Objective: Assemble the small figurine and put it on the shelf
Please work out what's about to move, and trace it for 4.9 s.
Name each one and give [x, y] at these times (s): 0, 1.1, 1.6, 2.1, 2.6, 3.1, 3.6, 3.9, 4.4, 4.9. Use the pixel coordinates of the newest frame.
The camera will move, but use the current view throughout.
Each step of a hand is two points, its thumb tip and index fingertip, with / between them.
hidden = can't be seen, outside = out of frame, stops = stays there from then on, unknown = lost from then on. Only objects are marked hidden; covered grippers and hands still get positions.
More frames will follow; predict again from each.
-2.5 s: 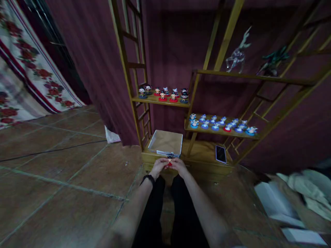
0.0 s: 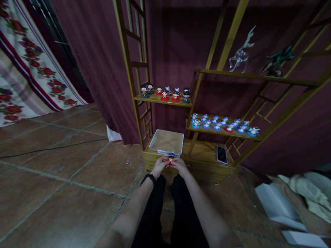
right hand: [171, 161]/[173, 162] [172, 162]/[173, 160] [172, 162]/[173, 160] [172, 164]/[174, 161] [173, 164]/[174, 161] [174, 166]/[174, 162] [176, 166]/[174, 162] [175, 166]/[174, 161] [176, 165]/[174, 160] [172, 164]/[173, 161]

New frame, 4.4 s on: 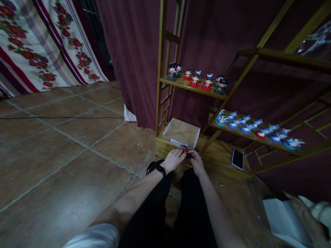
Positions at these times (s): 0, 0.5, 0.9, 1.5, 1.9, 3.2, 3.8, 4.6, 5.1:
right hand: [190, 159]/[189, 153] [186, 156]/[188, 154] [185, 154]/[186, 154] [186, 154]/[185, 153] [186, 153]/[185, 153] [187, 152]/[184, 153] [187, 152]/[185, 153] [189, 151]/[186, 150] [189, 150]/[186, 151]

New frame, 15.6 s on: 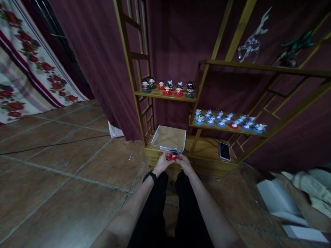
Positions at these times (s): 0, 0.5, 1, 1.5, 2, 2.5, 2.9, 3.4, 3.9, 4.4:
small figurine with red base: [172, 156] [173, 157] [176, 158] [177, 159] [176, 158] [172, 157] [157, 120] [155, 88] stops
left hand: [175, 162]/[172, 155] [175, 162]/[175, 154] [175, 163]/[176, 154] [175, 163]/[176, 154] [174, 163]/[176, 154] [176, 161]/[173, 156] [162, 124]/[157, 121] [160, 92]/[155, 91] [160, 91]/[151, 82] [160, 91]/[151, 81]
right hand: [175, 160]/[174, 157] [175, 160]/[174, 155] [177, 161]/[176, 154] [178, 162]/[176, 155] [177, 163]/[176, 155] [176, 159]/[175, 155] [179, 157]/[177, 154] [180, 157]/[178, 155] [186, 155]/[183, 154] [187, 154]/[184, 153]

